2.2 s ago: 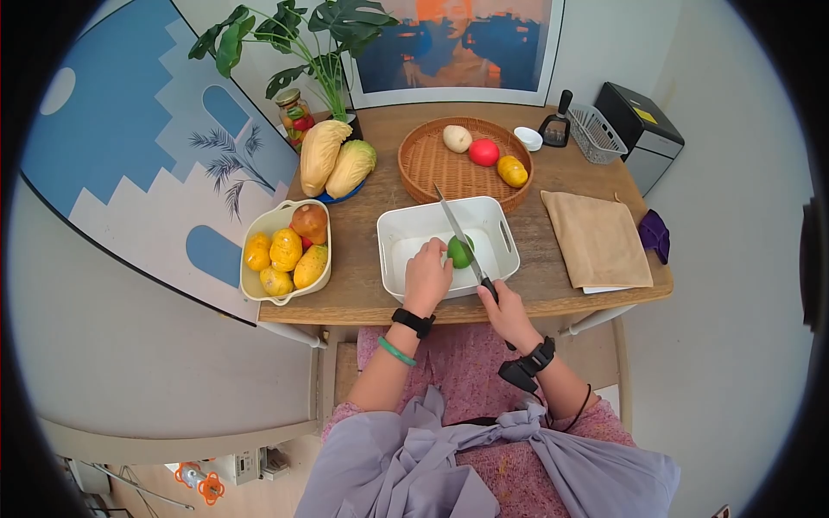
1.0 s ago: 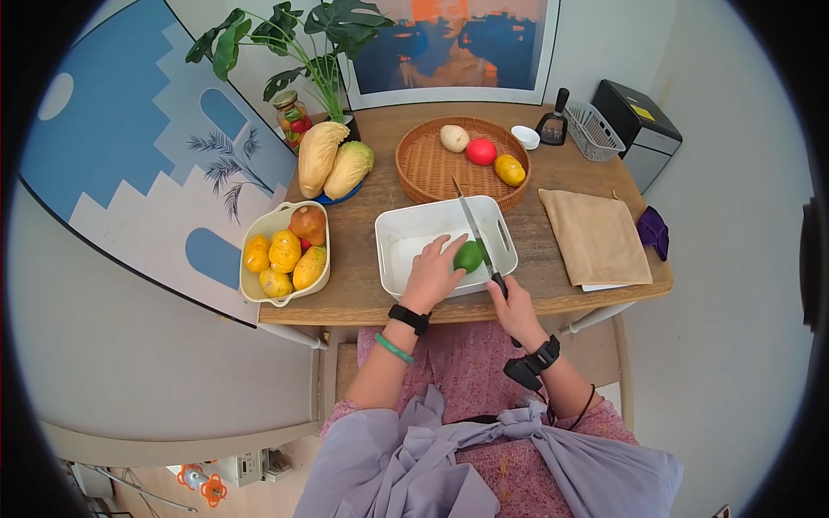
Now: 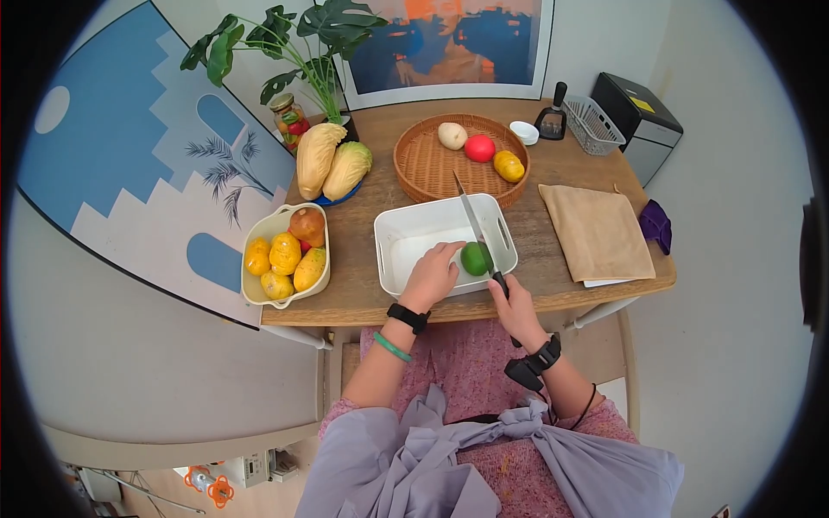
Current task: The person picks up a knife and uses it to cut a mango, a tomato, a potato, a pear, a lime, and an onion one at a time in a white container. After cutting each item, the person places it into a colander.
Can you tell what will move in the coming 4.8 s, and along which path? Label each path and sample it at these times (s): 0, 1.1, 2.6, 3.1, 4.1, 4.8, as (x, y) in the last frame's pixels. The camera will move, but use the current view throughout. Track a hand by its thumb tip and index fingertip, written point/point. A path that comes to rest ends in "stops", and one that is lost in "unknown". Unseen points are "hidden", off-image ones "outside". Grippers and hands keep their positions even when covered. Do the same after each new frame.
green lime: (475, 258) (479, 264) (456, 259) stops
left hand: (454, 267)/(464, 245) (484, 275)/(472, 254) (456, 267)/(448, 248) (455, 265)/(450, 249) (452, 264)/(443, 245) unknown

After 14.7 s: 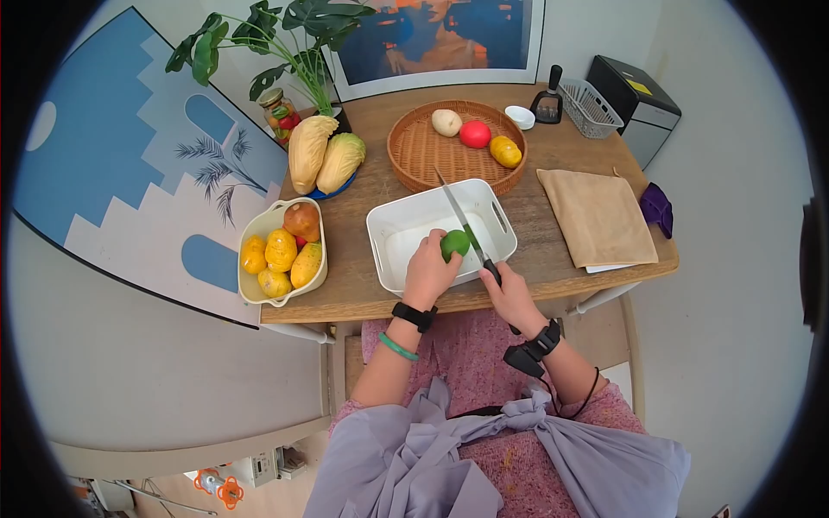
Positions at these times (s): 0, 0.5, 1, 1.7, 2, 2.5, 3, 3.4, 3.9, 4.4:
green lime: (455, 245) (456, 246) (455, 246) (455, 245) (456, 248) (468, 253) (469, 256) (463, 254) (457, 250) (455, 250)
left hand: (455, 253)/(443, 236) (456, 252)/(443, 237) (455, 252)/(442, 238) (453, 250)/(440, 239) (454, 250)/(441, 240) (449, 249)/(444, 238) (466, 260)/(466, 235) (467, 268)/(451, 241) (455, 262)/(445, 237) (456, 261)/(442, 238)

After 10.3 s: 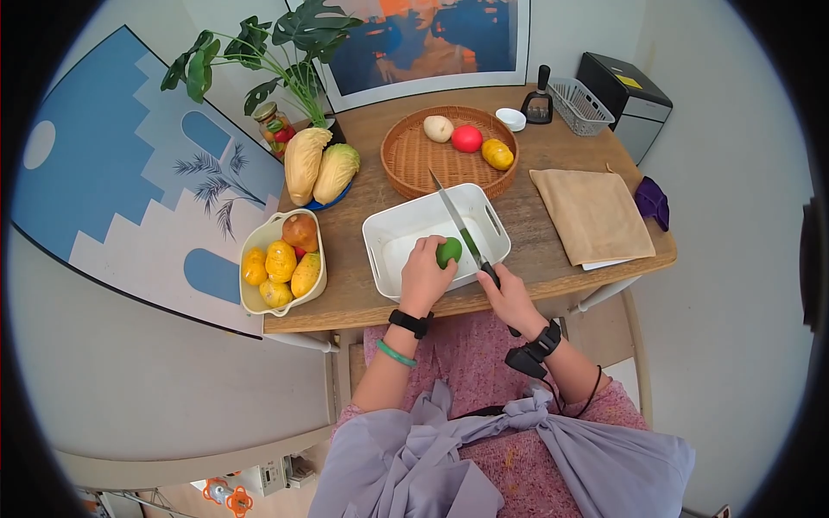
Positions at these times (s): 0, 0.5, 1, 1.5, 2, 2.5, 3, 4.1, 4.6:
green lime: (448, 253) (449, 253) (452, 258) (449, 256) (447, 254) (449, 255) (468, 253) hidden (288, 209)
black-handled kitchen knife: (473, 250) (471, 250) (474, 248) (473, 249) (472, 248) (475, 245) (476, 247) (492, 233) (548, 219)
left hand: (452, 260)/(443, 243) (449, 257)/(440, 243) (453, 258)/(443, 247) (449, 252)/(440, 245) (444, 253)/(437, 247) (455, 258)/(445, 241) (474, 265)/(458, 246) (295, 203)/(281, 184) (484, 161)/(488, 136)
right hand: (479, 273)/(490, 280) (477, 273)/(488, 282) (478, 273)/(487, 279) (478, 273)/(488, 281) (479, 274)/(487, 280) (482, 271)/(489, 280) (483, 269)/(486, 282) (501, 266)/(501, 278) (549, 250)/(543, 259)

